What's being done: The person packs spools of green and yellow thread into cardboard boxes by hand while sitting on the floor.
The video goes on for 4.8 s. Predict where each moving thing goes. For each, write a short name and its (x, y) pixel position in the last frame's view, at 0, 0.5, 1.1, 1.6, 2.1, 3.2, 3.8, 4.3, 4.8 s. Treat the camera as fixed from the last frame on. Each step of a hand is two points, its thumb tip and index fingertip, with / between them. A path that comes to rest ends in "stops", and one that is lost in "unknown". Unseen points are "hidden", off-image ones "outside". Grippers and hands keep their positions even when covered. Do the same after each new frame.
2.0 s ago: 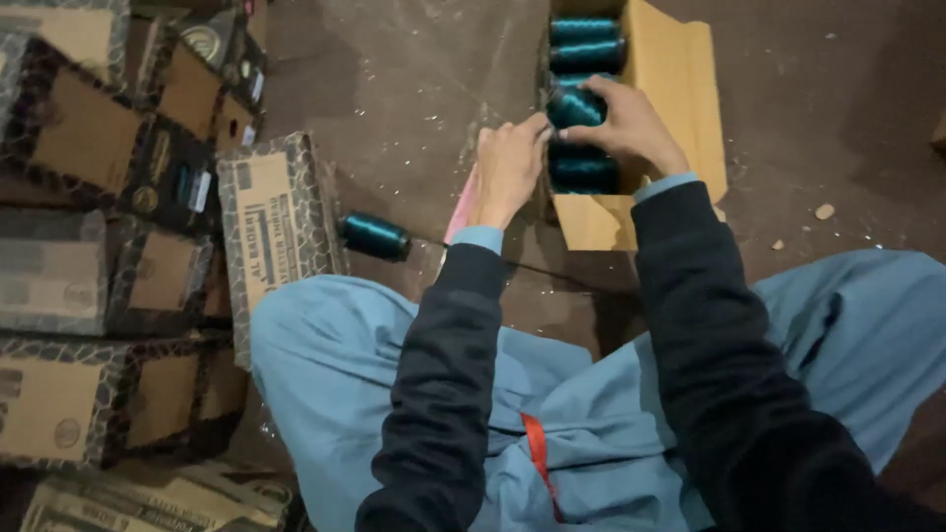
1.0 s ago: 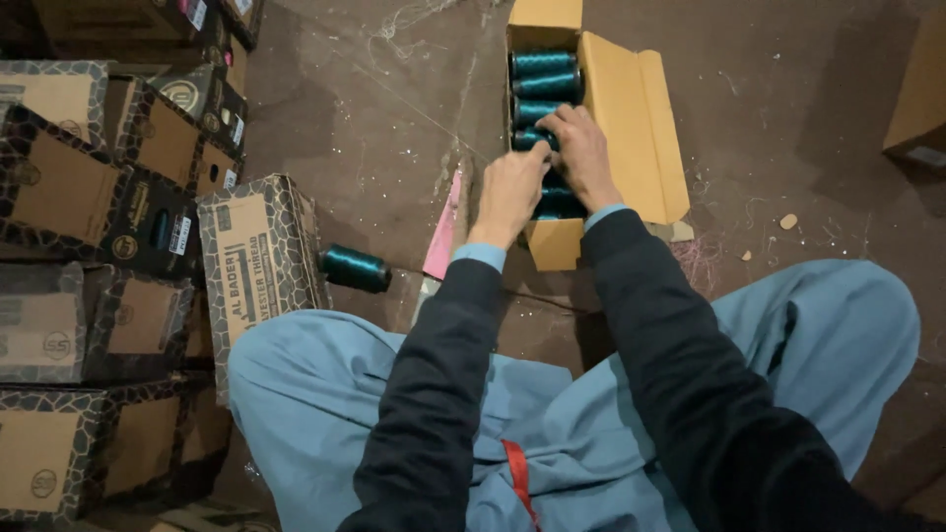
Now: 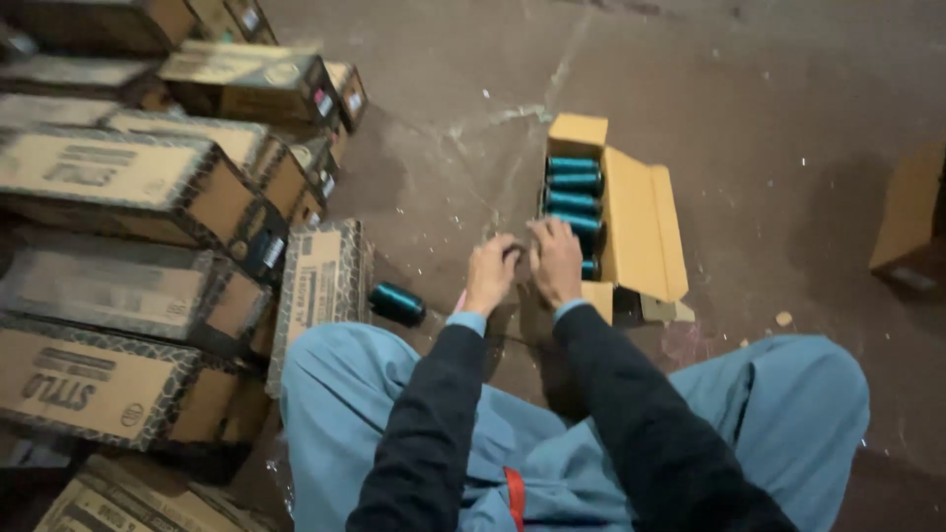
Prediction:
Al Bader cardboard box with BT logo: (579, 222) (579, 222) (579, 222) (579, 222) (579, 222) (579, 222) (579, 222) (598, 212) (596, 210)
teal thread spool: (396, 304) (396, 304) (396, 304) (396, 304) (396, 304) (480, 203) (552, 190) (587, 199) (675, 209)
left hand: (519, 251)/(520, 240) (503, 267)/(503, 253) (460, 289)/(467, 284) (443, 298)/(447, 292) (439, 299)/(441, 291) (458, 227)/(456, 208) (450, 185)/(472, 199) (545, 223)/(549, 224) (526, 226)/(525, 228)
right hand: (535, 244)/(526, 228) (516, 262)/(516, 252) (481, 300)/(479, 277) (489, 301)/(487, 282) (473, 280)/(470, 269) (460, 212)/(480, 205) (535, 181)/(535, 174) (560, 211)/(594, 198) (639, 203)/(664, 206)

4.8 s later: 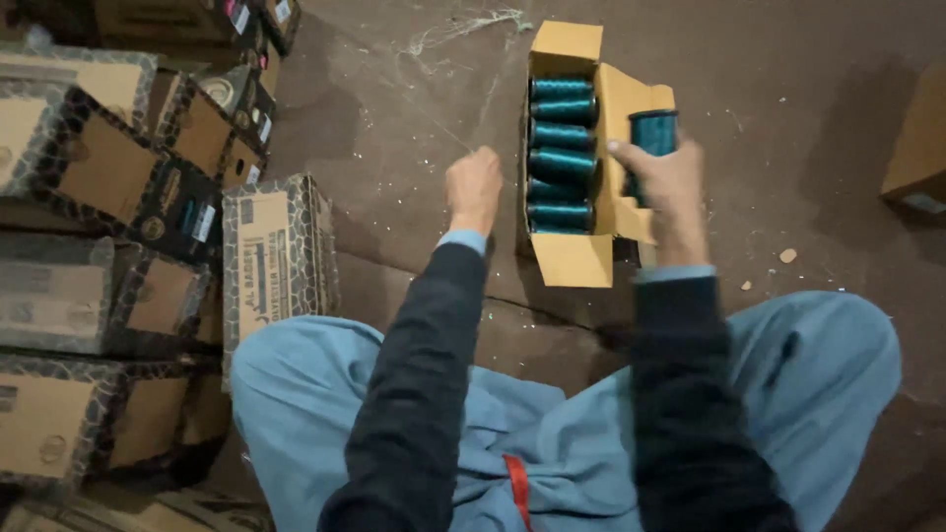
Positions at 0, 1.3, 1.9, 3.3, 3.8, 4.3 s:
Al Bader cardboard box with BT logo: (566, 157) (566, 157) (566, 157) (561, 146) stops
teal thread spool: (652, 151) (581, 154) (568, 158) (553, 105) stops
left hand: (485, 169)/(484, 171) (525, 146)/(550, 167) (486, 214)/(502, 168) (536, 204)/(514, 164) (532, 201)/(511, 162) (530, 205)/(524, 171)
right hand: (610, 146)/(640, 147) (545, 148)/(573, 161) (549, 179)/(559, 157) (589, 116)/(592, 96) (588, 31)/(595, 3) (613, 96)/(649, 86)

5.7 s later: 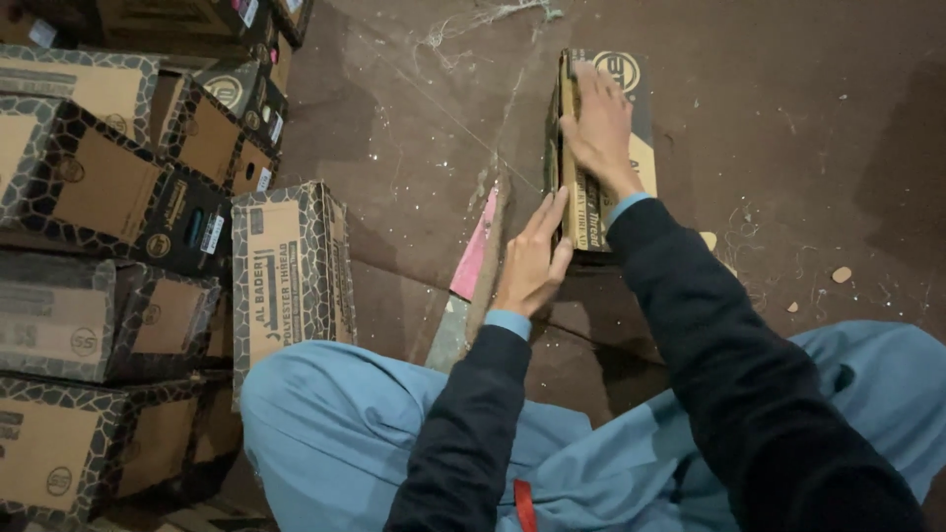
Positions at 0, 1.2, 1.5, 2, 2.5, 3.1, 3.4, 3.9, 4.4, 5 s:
Al Bader cardboard box with BT logo: (606, 152) (598, 147) (600, 147) (610, 157) (588, 160) (411, 131) (371, 97) (375, 97) (386, 137) (386, 137)
left hand: (566, 240)/(566, 187) (594, 241)/(561, 175) (585, 254)/(556, 186) (584, 215)/(567, 189) (565, 222)/(546, 197) (418, 185)/(374, 173) (377, 157)/(334, 139) (423, 168)/(357, 129) (412, 130)/(395, 82) (626, 140)/(637, 53)
right hand: (568, 110)/(577, 63) (553, 142)/(591, 93) (546, 168)/(610, 111) (556, 171)/(624, 115) (534, 174)/(600, 120) (359, 155)/(403, 92) (326, 122)/(360, 62) (348, 117)/(367, 86) (418, 134)/(402, 85) (642, 115)/(642, 100)

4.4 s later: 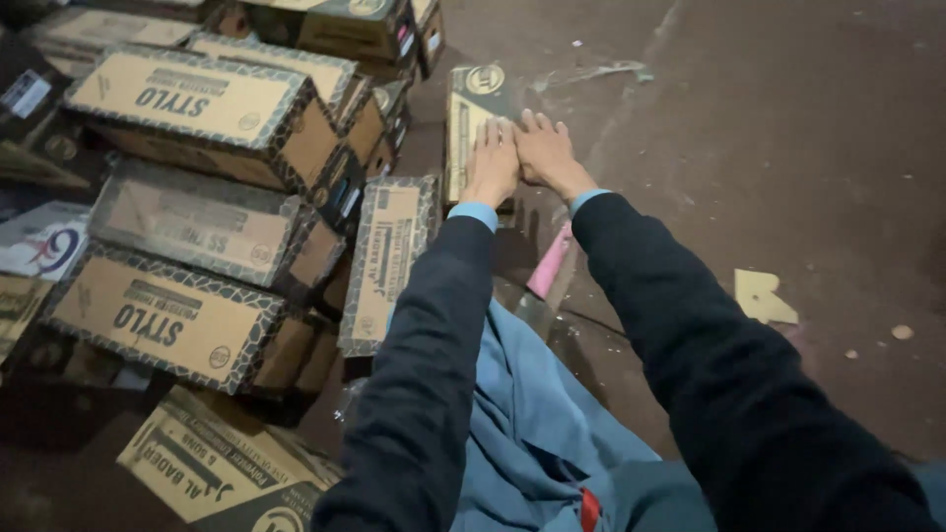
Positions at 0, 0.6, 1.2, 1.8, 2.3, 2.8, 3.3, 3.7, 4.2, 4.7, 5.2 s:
left hand: (510, 161)/(505, 120) (702, 193)/(721, 121) outside outside outside outside outside outside outside outside outside
right hand: (515, 165)/(509, 123) (723, 170)/(723, 158) outside outside outside outside outside outside outside outside outside

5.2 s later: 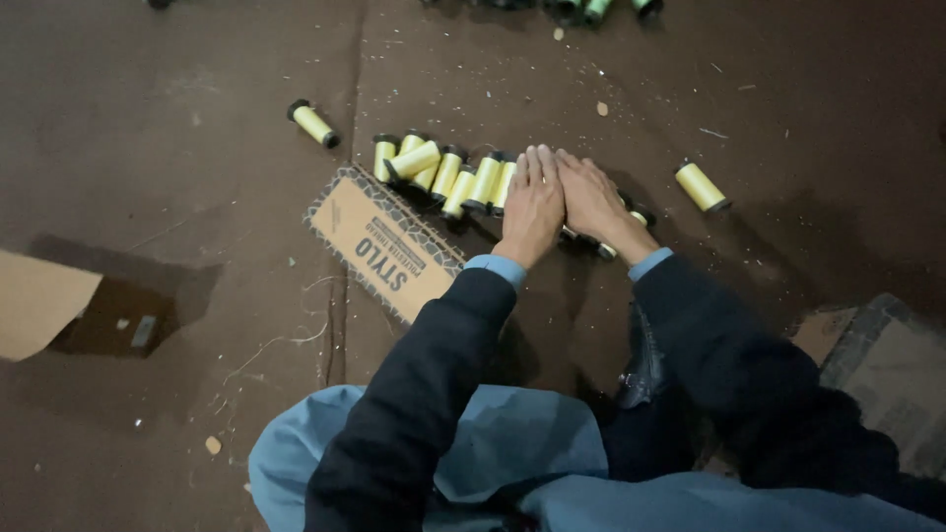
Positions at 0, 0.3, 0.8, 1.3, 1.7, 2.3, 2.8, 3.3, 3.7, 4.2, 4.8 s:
yellow thread spool: (701, 188) (701, 188) (701, 188) (701, 188) (701, 188) (664, 185) (632, 183) (556, 188) (513, 191) hidden hidden
bunch of yellow thread spools: (480, 183) (480, 183) (480, 183) (480, 183) (480, 183) (480, 183) (507, 171) (453, 163) (421, 152) (410, 146) (397, 137)
left hand: (552, 184)/(547, 147) (569, 179)/(564, 146) (594, 186)/(592, 152) (623, 179)/(628, 145) (663, 178)/(671, 147) (686, 196)/(694, 168) (616, 191)/(615, 170) (545, 198)/(541, 193) (504, 204)/(501, 197) (491, 201)/(490, 184) (483, 193)/(485, 175)
right hand: (566, 208)/(547, 157) (581, 214)/(564, 155) (600, 214)/(594, 158) (631, 209)/(634, 155) (667, 204)/(683, 152) (683, 221)/(712, 164) (625, 181)/(644, 169) (550, 194)/(566, 174) (508, 202)/(522, 175) (495, 207)/(504, 173) (491, 205)/(492, 172)

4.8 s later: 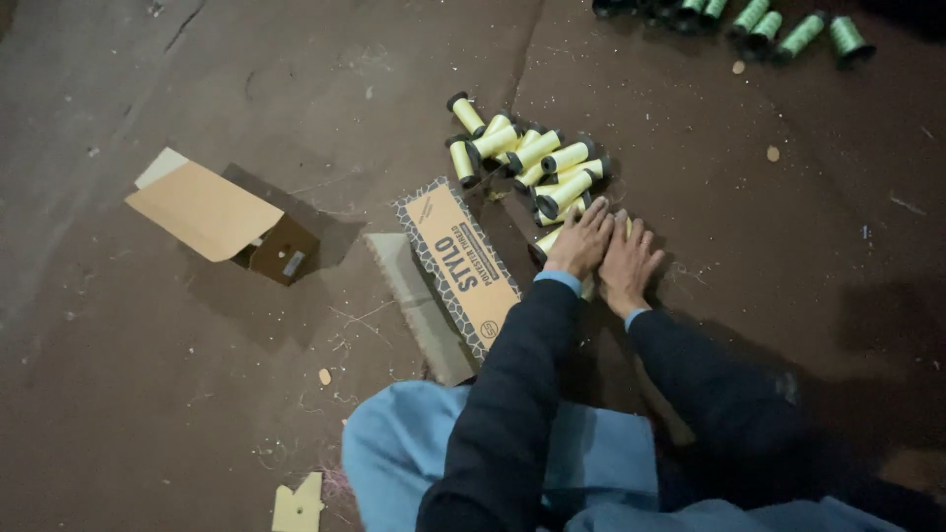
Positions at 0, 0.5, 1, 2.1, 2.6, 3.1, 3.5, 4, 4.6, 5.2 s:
Stylo cardboard box: (458, 266) (458, 266) (458, 266) (474, 276) (434, 265) (424, 249) (414, 207) (422, 214) (418, 210) (408, 219)
left hand: (607, 235)/(613, 217) (591, 222)/(598, 205) (585, 216)/(597, 198) (453, 237)/(435, 241) (452, 213)/(423, 190) (470, 279)/(453, 246) (413, 179)/(390, 153) (446, 238)/(435, 251) (458, 272)/(454, 260) (450, 239)/(449, 243)
right hand: (613, 250)/(623, 216) (603, 240)/(607, 204) (602, 236)/(606, 195) (470, 244)/(472, 215) (479, 238)/(470, 225) (491, 284)/(479, 240) (471, 250)/(448, 202) (478, 253)/(464, 221) (472, 249)/(462, 222) (469, 256)/(456, 234)

